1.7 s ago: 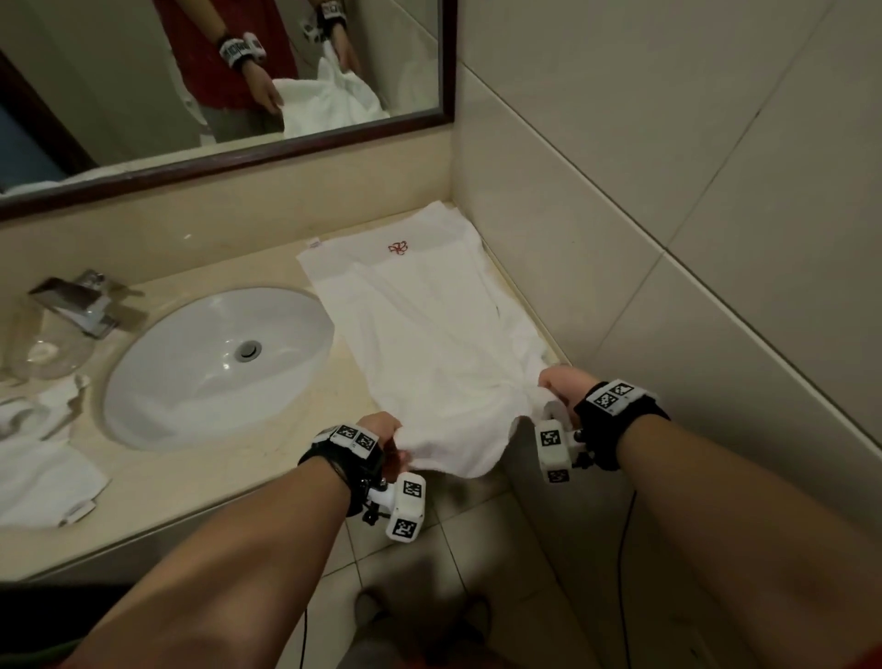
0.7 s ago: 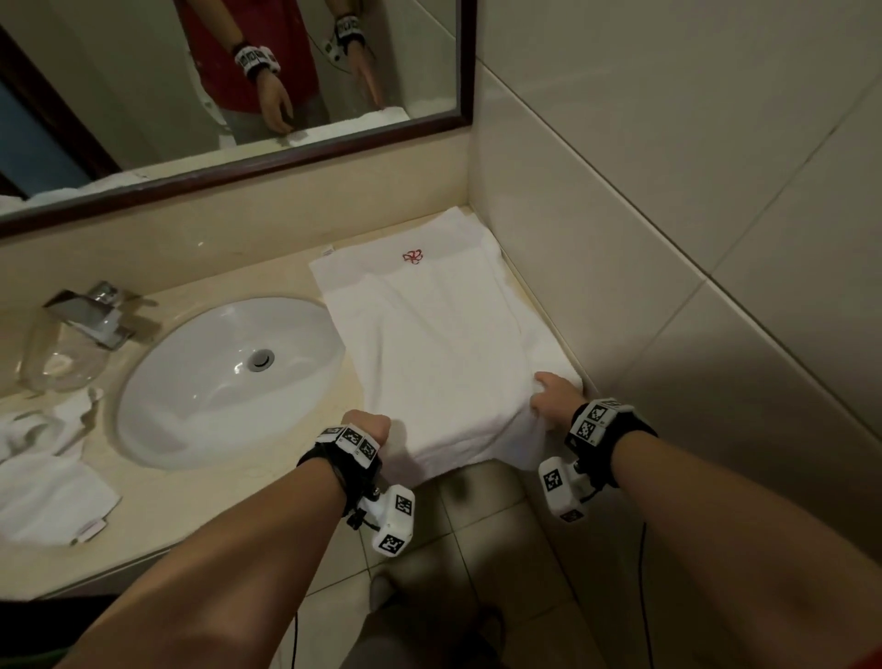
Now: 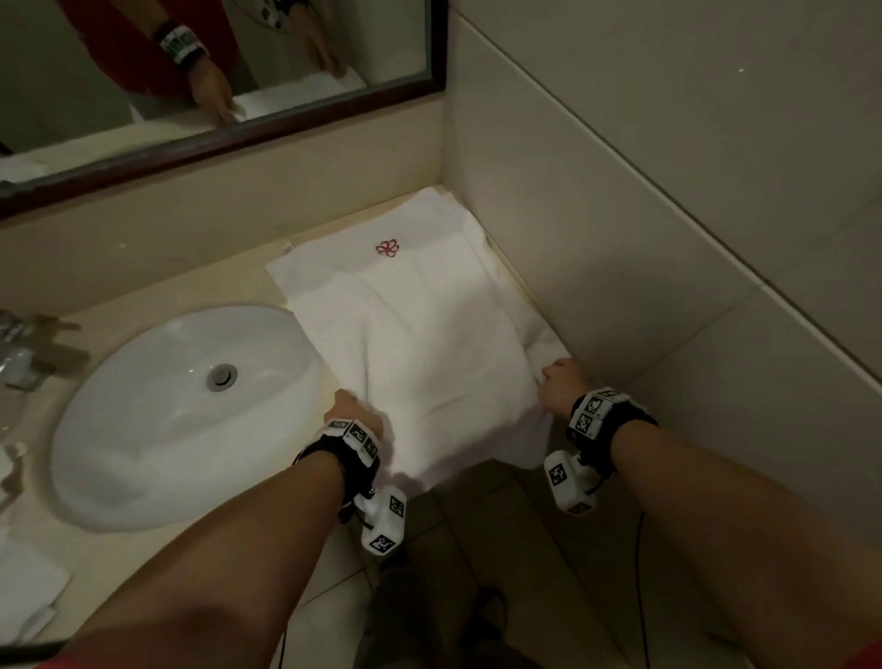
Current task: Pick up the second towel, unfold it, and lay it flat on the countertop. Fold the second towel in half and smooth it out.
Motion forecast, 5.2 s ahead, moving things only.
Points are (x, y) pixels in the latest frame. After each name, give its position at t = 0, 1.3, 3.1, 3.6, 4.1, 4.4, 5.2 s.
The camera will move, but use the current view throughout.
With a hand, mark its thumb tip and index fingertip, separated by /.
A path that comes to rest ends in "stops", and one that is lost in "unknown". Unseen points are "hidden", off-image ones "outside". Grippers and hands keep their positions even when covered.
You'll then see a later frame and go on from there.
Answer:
white towel with red flower logo: (425, 345) (390, 345) (396, 351) (396, 356) stops
left hand: (369, 412)/(350, 405) (291, 331)/(295, 320) (315, 394)/(310, 390) unknown
right hand: (536, 380)/(541, 391) (440, 325)/(440, 290) (449, 401)/(461, 375) (391, 509)/(403, 505) (327, 516)/(358, 506) (358, 512)/(370, 514) (432, 508)/(423, 510)

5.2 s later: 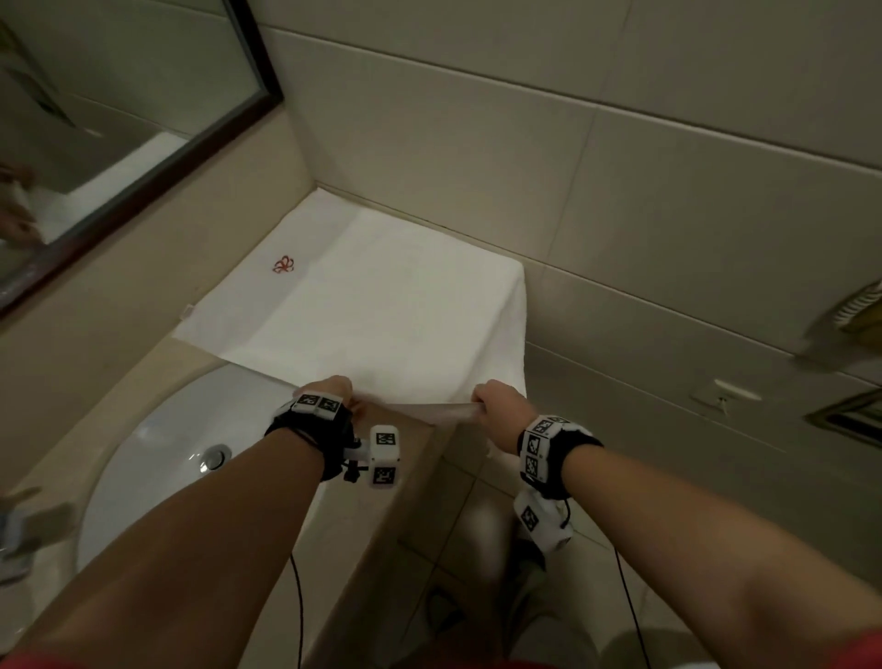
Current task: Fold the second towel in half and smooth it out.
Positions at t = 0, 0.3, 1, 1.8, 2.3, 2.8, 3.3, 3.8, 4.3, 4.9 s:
white towel with red flower logo: (386, 314) (382, 314) (407, 282) (447, 260) (451, 265) (449, 271) (444, 278) (438, 273) (405, 257) (373, 260)
right hand: (482, 405)/(476, 412) (503, 401)/(495, 400) (549, 335)/(536, 343) (562, 290)/(560, 298) (561, 302)/(556, 307) (561, 309)/(556, 322) (549, 314)/(549, 322) (536, 323)/(548, 334) (493, 256)/(494, 258) (382, 216)/(375, 214)

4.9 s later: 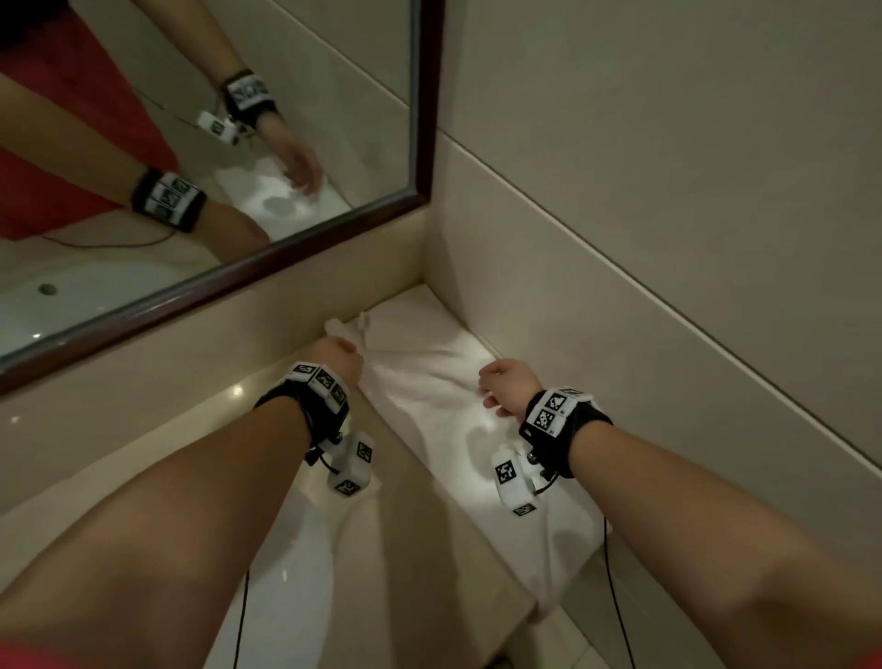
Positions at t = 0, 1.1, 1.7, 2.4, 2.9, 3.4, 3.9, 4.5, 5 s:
white towel with red flower logo: (452, 421) (436, 412) (437, 400) (438, 405) (438, 406) (440, 403) (440, 404) (445, 413) (447, 414)
left hand: (351, 353)/(352, 351) (344, 336)/(334, 315) (341, 325)/(335, 315) (345, 336)/(352, 333) (334, 333)/(336, 317) (363, 338)/(355, 350) (350, 334)/(334, 337) (386, 359)/(382, 326) (388, 367)/(375, 323)
right hand: (484, 382)/(479, 379) (417, 342)/(400, 321) (433, 283)/(437, 284) (431, 302)/(426, 295) (424, 311)/(427, 294) (424, 324)/(416, 303) (445, 344)/(436, 324) (452, 340)/(454, 330) (458, 356)/(455, 339)

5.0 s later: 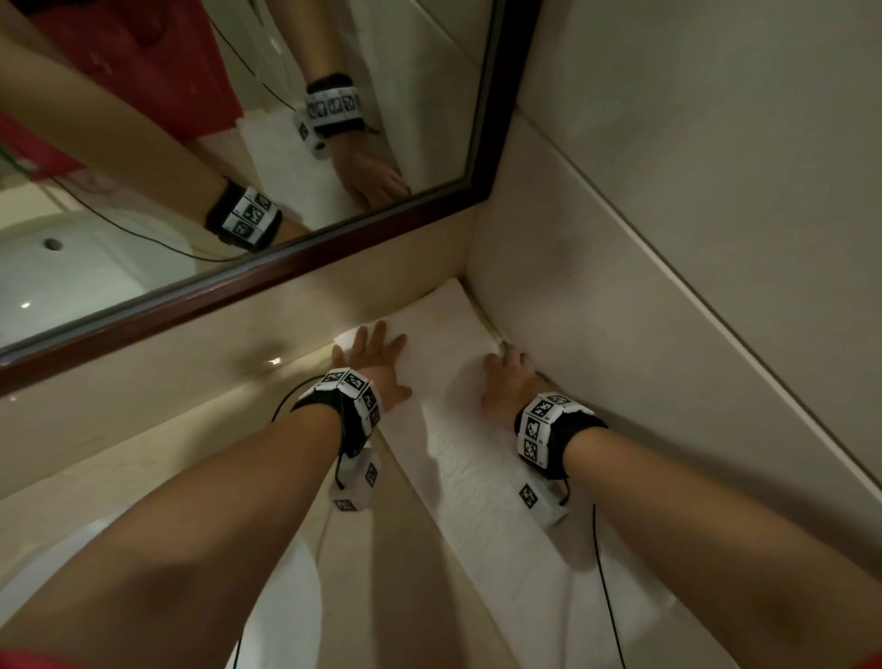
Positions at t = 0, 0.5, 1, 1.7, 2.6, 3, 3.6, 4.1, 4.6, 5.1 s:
white towel with red flower logo: (471, 455) (475, 456) (467, 458) (485, 457) (466, 480) (467, 477) (463, 474) (466, 474) (444, 483) (449, 486)
left hand: (409, 390)/(401, 334) (438, 409)/(433, 359) (439, 419)/(431, 365) (453, 478)/(429, 417) (427, 513)/(402, 443) (377, 452)/(364, 427) (363, 426)/(360, 424) (384, 449)/(375, 447) (347, 461)/(340, 465) (348, 457)/(345, 460)
right hand: (494, 391)/(492, 365) (503, 430)/(492, 391) (496, 445)/(497, 397) (550, 546)/(549, 480) (524, 540)/(535, 509) (502, 457)/(512, 427) (485, 384)/(499, 391) (487, 398)/(503, 390) (478, 411)/(465, 401) (477, 407)/(462, 391)

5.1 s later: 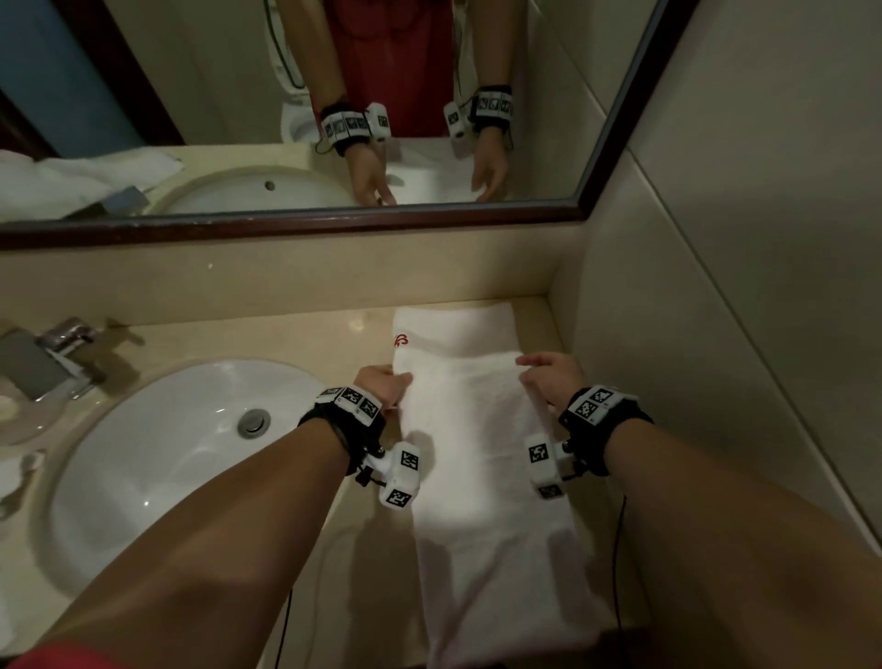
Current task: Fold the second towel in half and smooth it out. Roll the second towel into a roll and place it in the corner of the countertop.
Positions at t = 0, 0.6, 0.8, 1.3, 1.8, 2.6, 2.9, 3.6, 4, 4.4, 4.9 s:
white towel with red flower logo: (475, 455) (475, 444) (475, 441) (471, 436) (473, 438) (483, 475) (483, 475) (482, 472) (481, 465) (479, 471) (480, 472)
left hand: (411, 376)/(407, 382) (417, 326)/(405, 330) (407, 321)/(398, 327) (417, 317)/(408, 316) (409, 315)/(398, 305) (438, 396)/(439, 389) (447, 512)/(446, 506) outside outside outside outside
right hand: (523, 378)/(516, 362) (525, 334)/(522, 320) (515, 325)/(512, 311) (503, 329)/(509, 306) (512, 341)/(528, 319) (519, 422)/(533, 389) (551, 530)/(557, 489) (578, 656)/(579, 666) (573, 659)/(577, 639) (576, 654)/(590, 652) outside

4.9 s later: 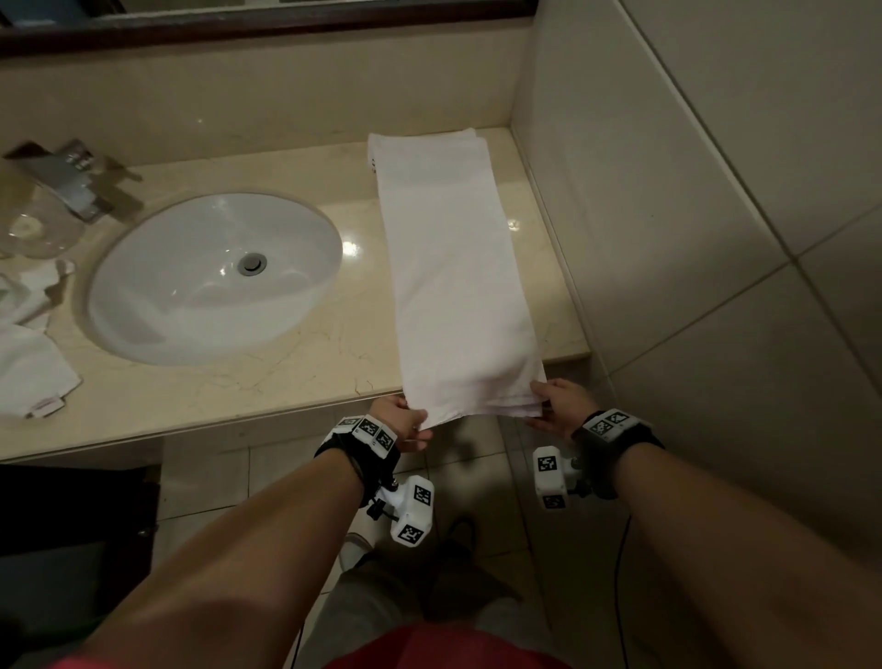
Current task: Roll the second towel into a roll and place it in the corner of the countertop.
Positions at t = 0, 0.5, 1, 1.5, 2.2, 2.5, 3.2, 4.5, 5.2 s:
left hand: (425, 417)/(413, 408) (416, 428)/(408, 415) (420, 426)/(410, 415) (411, 432)/(408, 416) (429, 410)/(427, 407) (425, 396)/(419, 395) (418, 373)/(412, 374) (445, 403)/(441, 364) (435, 393)/(446, 364)
right hand: (529, 385)/(532, 391) (534, 396)/(538, 399) (542, 393)/(537, 396) (546, 407)/(558, 397) (553, 402)/(544, 383) (544, 373)/(543, 380) (536, 356)/(535, 357) (539, 362)/(548, 353) (536, 357)/(533, 357)

